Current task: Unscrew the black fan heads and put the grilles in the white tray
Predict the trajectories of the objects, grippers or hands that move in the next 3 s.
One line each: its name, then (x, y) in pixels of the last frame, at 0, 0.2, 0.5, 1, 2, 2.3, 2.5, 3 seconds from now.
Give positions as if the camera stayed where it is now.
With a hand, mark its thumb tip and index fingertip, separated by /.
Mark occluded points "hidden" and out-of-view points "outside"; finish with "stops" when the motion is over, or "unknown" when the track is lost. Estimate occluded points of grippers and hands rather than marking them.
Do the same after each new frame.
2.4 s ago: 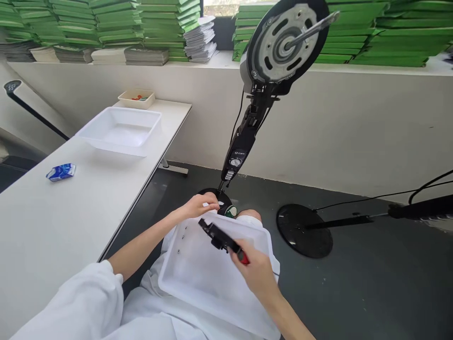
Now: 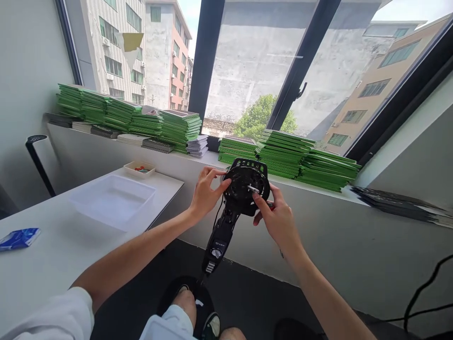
black round plastic fan grille: (246, 186) (244, 185) (247, 182) (245, 182) (245, 182) (247, 183) (248, 183) (253, 194)
red and black screwdriver: hidden hidden hidden (271, 236) (267, 231) (268, 232) (276, 252) (302, 319)
left hand: (230, 178)/(228, 173) (227, 177)/(229, 167) (233, 174)/(234, 158) (234, 177)/(233, 161) (231, 179)/(239, 168) (232, 179)/(240, 168) (234, 181)/(240, 168) (187, 214)/(187, 195)

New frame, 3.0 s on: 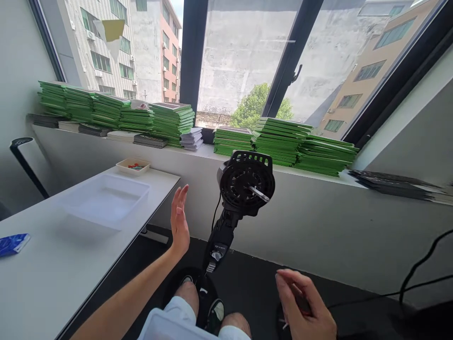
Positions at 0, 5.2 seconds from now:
red and black screwdriver: (303, 307) (288, 281)
left hand: (179, 208)/(179, 188) (201, 211)/(202, 198)
right hand: (275, 276)/(275, 274) (270, 254)/(266, 252)

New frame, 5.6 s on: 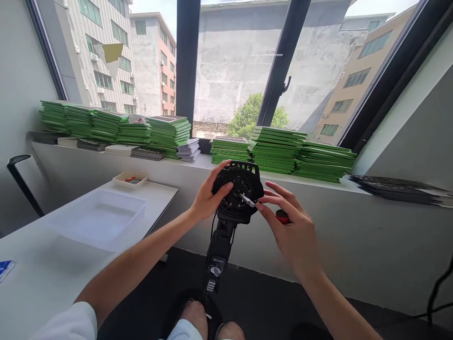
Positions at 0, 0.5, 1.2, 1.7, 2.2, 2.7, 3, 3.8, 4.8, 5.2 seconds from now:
black round plastic fan grille: (238, 191) (238, 189) (235, 186) (235, 186) (236, 183) (235, 184) (236, 183) (235, 182) stops
red and black screwdriver: (282, 217) (272, 203) (262, 209) (259, 213) (259, 215) (301, 185) (298, 182) (288, 198) (271, 186) (271, 183)
small dark screw: (256, 204) (250, 193) hidden hidden hidden hidden hidden hidden hidden hidden
left hand: (232, 183)/(229, 161) (232, 179)/(232, 162) (230, 175)/(229, 160) (237, 192)/(240, 181) (241, 186)/(244, 184) stops
right hand: (260, 203)/(257, 203) (253, 191)/(251, 195) (246, 185)/(253, 174) (244, 184)/(250, 178) (251, 182)/(251, 180) (341, 145)/(318, 193) (334, 148)/(313, 191) (300, 186)/(283, 206) (260, 185)/(276, 178) (259, 178)/(281, 175)

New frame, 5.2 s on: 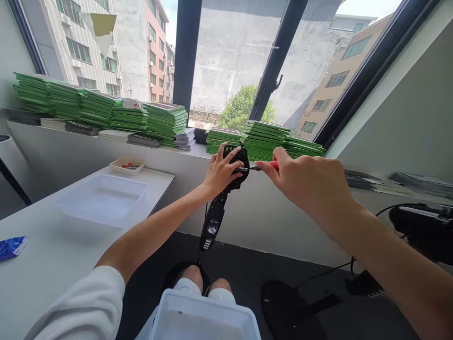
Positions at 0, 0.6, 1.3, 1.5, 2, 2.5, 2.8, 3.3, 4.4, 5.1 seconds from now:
red and black screwdriver: (268, 167) (269, 167) (270, 165) (272, 166) (273, 167) (274, 167) (271, 170) (270, 171) (275, 170) (277, 172)
left hand: (239, 172)/(241, 168) (237, 172)/(234, 143) stops
right hand: (260, 163)/(275, 162) (262, 165)/(272, 163) (263, 166)/(266, 154) (265, 163)/(277, 162) (269, 164)/(280, 165) (269, 164)/(281, 165) (268, 161)/(278, 166) (268, 164)/(279, 167) (271, 167)/(279, 167) (271, 166)/(282, 170)

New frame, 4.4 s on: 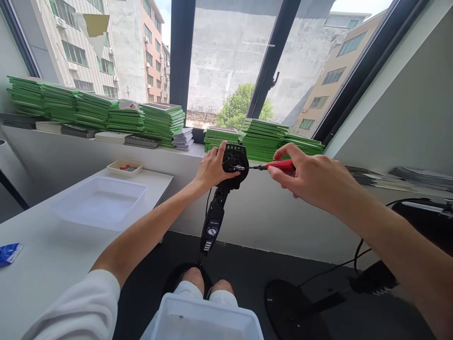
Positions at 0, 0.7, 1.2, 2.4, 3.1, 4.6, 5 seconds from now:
red and black screwdriver: (275, 167) (276, 169) (276, 168) (300, 280) outside hidden (248, 282)
small dark screw: hidden hidden hidden (166, 332) hidden hidden (230, 278)
left hand: (237, 171)/(226, 139) (237, 171)/(228, 140) (237, 171)/(228, 138) (209, 205)/(205, 188) outside (241, 316)/(248, 273) (230, 275)/(221, 225)
right hand: (269, 164)/(279, 164) (269, 162)/(282, 167) (267, 164)/(280, 165) (292, 263)/(314, 277) (219, 333)/(219, 338) unknown

